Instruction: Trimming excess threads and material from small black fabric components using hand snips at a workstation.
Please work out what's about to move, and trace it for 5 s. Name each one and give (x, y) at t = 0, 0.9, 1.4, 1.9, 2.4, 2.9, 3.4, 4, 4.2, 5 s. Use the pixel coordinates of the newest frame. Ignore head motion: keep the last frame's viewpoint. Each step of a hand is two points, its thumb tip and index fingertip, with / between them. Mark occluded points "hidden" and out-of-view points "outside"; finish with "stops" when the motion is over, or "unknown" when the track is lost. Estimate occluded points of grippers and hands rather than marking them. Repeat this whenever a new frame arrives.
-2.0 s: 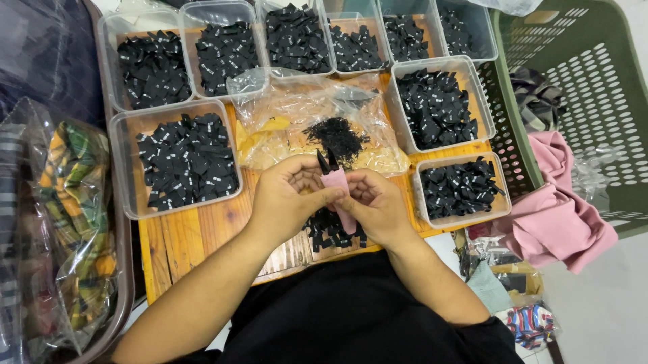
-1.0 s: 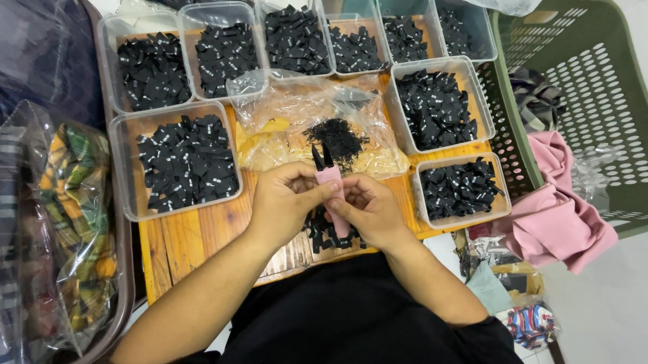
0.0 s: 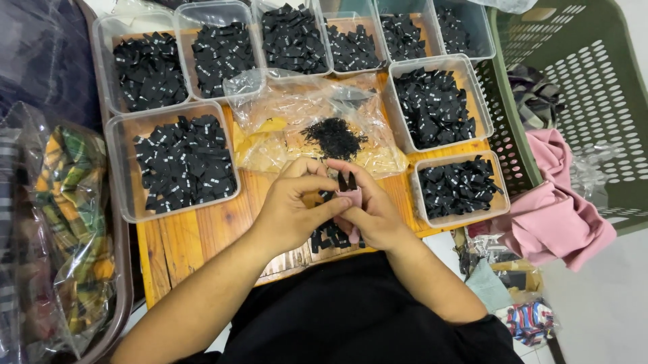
pink thread snips: (350, 199) (352, 212) (349, 204) (351, 207) (361, 200) (374, 190) stops
left hand: (349, 202)/(343, 190) (349, 215)/(354, 200) (346, 205)/(348, 189) (345, 204)/(346, 195) (325, 188)/(328, 172) (322, 202)/(324, 195) (330, 221)/(334, 214) (327, 218)/(334, 214) (330, 221)/(339, 211) (331, 218)/(340, 208)
right hand: (338, 209)/(331, 163) (333, 237)/(328, 167) (336, 216)/(326, 174) (364, 202)/(332, 218) (379, 195)/(346, 211) (396, 183)/(359, 196) (390, 184)/(355, 198) (393, 182)/(357, 196) (392, 182)/(356, 197) (391, 180)/(352, 194)

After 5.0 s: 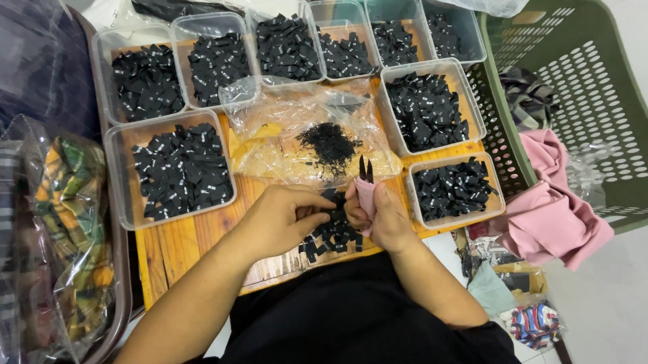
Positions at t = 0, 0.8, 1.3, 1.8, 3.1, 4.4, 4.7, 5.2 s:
pink thread snips: (366, 190) (366, 192) (366, 186) (348, 189) (331, 192) (327, 185) stops
small black fabric label: hidden (326, 195) (323, 187) (314, 176) (314, 178) (310, 169) stops
left hand: (325, 220)/(334, 210) (329, 202)/(333, 189) (324, 194)/(324, 180) (311, 175)/(310, 165) (314, 179)/(314, 173) (311, 172)/(313, 170) stops
right hand: (384, 182)/(346, 197) (339, 197)/(339, 193) (366, 178)/(345, 186) (353, 186)/(337, 190) (329, 198)/(326, 201) (328, 188)/(330, 197) (328, 187)/(330, 197) (329, 182)/(332, 197)

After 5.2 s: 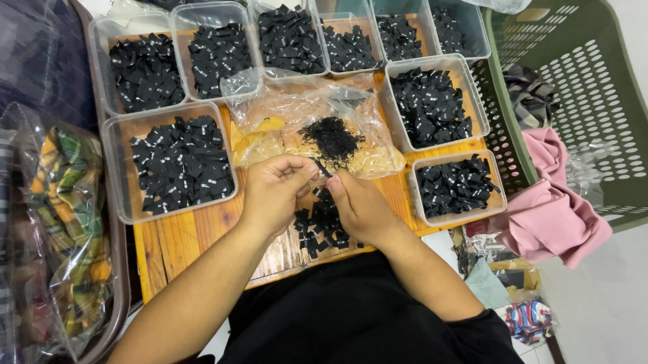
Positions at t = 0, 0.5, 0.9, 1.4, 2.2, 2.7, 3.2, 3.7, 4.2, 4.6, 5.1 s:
pink thread snips: (330, 179) (338, 175) (333, 176) (337, 172) (353, 173) (342, 178) (331, 179) stops
left hand: (314, 166)/(316, 164) (315, 163)/(319, 160) (316, 168)/(318, 165) (317, 164)/(318, 161) (310, 159)/(306, 150) (314, 165)/(313, 154) (316, 170)/(316, 161) stops
right hand: (333, 179)/(336, 194) (343, 173)/(342, 193) (336, 176)/(338, 192) (339, 171)/(339, 189) (359, 168)/(352, 192) (343, 179)/(337, 193) (331, 183)/(329, 187) stops

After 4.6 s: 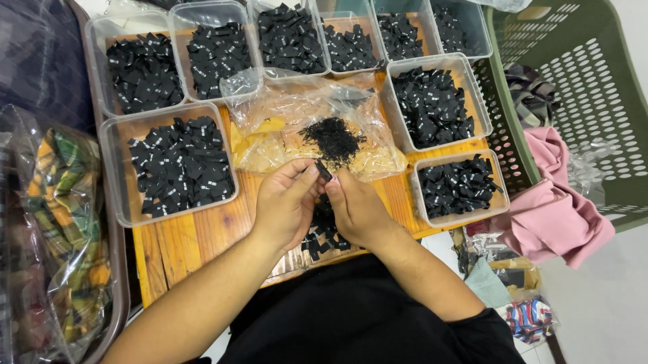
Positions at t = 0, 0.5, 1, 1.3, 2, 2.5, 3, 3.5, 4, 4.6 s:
pink thread snips: (330, 180) (331, 179) (331, 176) (330, 173) (347, 173) (352, 173) (354, 173) (356, 170) (356, 173) (362, 173)
small black fabric label: (318, 166) (319, 165) (318, 162) (318, 161) (322, 162) (296, 153) (258, 153) (209, 122) hidden hidden
left hand: (313, 167)/(316, 163) (314, 167)/(317, 163) (316, 165)/(319, 163) (314, 164)/(318, 162) (315, 164)/(317, 154) (287, 161)/(292, 148) (244, 156)/(256, 140) (197, 124)/(200, 119) (150, 108)/(142, 87) (310, 200)/(318, 198)
right hand: (330, 184)/(328, 190) (330, 182)/(332, 190) (331, 179)/(334, 190) (331, 176)/(336, 193) (351, 171)/(348, 192) (356, 171)/(349, 191) (359, 172)/(351, 194) (360, 173)/(352, 193) (360, 176)/(350, 194) (365, 178)/(353, 191)

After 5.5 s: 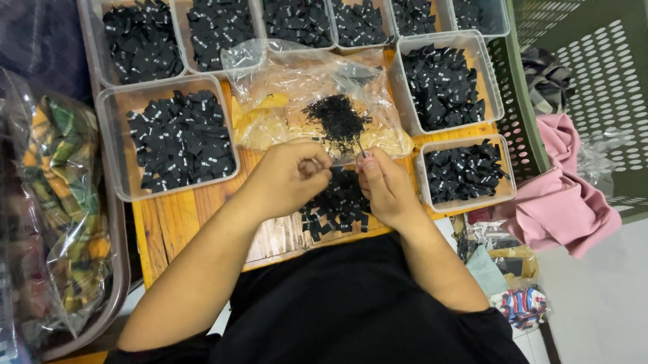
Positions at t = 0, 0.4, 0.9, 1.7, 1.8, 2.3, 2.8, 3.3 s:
pink thread snips: (366, 157) (370, 163) (369, 159) (368, 154) (359, 151) (347, 157) stops
small black fabric label: hidden (337, 162) (339, 160) (331, 137) stops
left hand: (327, 175)/(330, 170) (327, 167)/(332, 159) (332, 168)/(337, 160) (326, 139)/(327, 130) (327, 136)/(328, 129) (326, 138)/(328, 134) stops
right hand: (371, 158)/(356, 175) (344, 165)/(347, 159) (343, 161)/(344, 156) (365, 149)/(345, 151) (363, 152)/(339, 157) (349, 158)/(341, 171) stops

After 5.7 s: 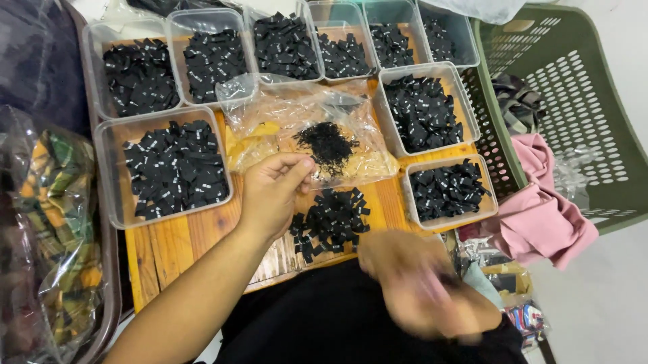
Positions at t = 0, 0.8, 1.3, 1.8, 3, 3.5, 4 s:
pink thread snips: (433, 286) (337, 181) stops
small black fabric label: (313, 160) (323, 166) stops
right hand: (444, 323)/(443, 313) (335, 182)/(333, 187) (335, 181)/(334, 188) (338, 175)/(337, 189) (336, 177)/(331, 185) (340, 173)/(334, 186) (339, 175)/(336, 188)

